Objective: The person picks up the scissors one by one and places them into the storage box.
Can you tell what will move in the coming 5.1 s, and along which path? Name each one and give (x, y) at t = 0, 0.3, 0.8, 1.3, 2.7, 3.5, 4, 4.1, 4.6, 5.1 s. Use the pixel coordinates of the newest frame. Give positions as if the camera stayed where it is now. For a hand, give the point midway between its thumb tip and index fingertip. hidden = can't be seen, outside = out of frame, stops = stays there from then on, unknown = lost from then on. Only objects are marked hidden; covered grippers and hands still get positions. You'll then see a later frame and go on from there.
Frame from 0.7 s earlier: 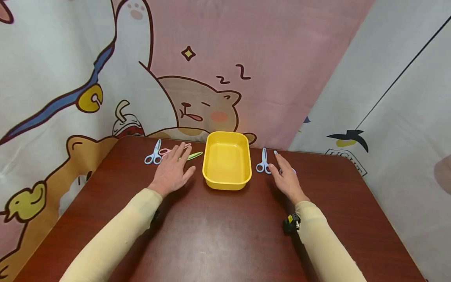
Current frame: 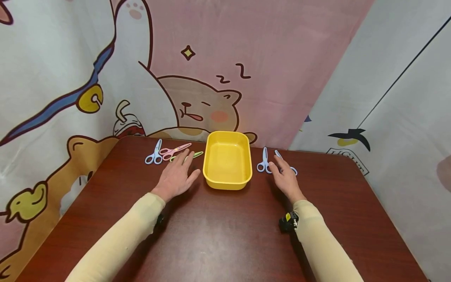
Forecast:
left hand: (201, 161) (202, 162) (206, 164) (209, 166) (218, 168) stops
right hand: (279, 159) (279, 159) (277, 160) (275, 159) (269, 160) (267, 162) stops

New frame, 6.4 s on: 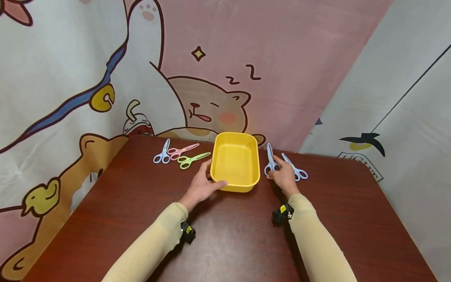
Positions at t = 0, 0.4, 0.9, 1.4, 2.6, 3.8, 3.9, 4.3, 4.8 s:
light blue scissors: (271, 161) (272, 160) (272, 159) (272, 158) (268, 152) (258, 150) (258, 150) (256, 150) (255, 148)
right hand: (277, 164) (278, 164) (278, 163) (277, 161) (272, 155) (262, 153) (262, 153) (261, 152) (259, 151)

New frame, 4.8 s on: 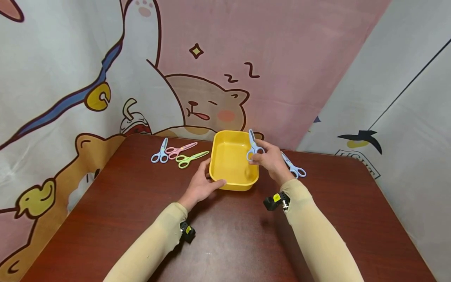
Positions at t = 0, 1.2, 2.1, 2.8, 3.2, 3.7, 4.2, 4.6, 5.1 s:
light blue scissors: (254, 146) (247, 146) (241, 146) (236, 147) (234, 149) (231, 151) (229, 151) (227, 153) (225, 156)
right hand: (258, 149) (250, 148) (244, 148) (241, 149) (238, 151) (237, 152) (234, 153) (232, 155) (231, 157)

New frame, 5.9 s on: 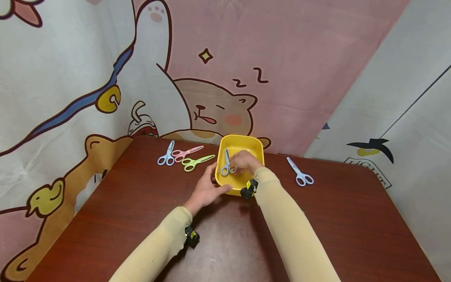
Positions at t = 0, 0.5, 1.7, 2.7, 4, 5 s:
right hand: (234, 164) (234, 164) (234, 160) (241, 160) (255, 161) (279, 163)

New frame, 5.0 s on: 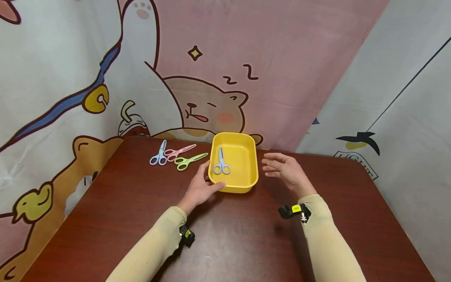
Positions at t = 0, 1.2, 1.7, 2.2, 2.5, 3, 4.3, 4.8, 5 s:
right hand: (271, 159) (292, 164) (300, 165) (305, 167) (306, 167) (305, 170) (299, 173) stops

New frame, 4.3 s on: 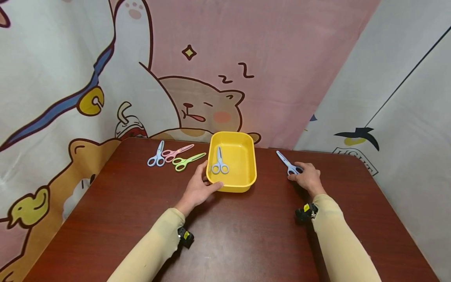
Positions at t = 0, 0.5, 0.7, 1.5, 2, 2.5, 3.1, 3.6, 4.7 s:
light blue scissors: (289, 165) (290, 165) (289, 165) (290, 167) (290, 168) (288, 166) (289, 164) (289, 162) (283, 158)
right hand: (298, 170) (296, 171) (296, 171) (299, 172) (297, 172) (296, 171) (296, 168) (295, 167) (289, 163)

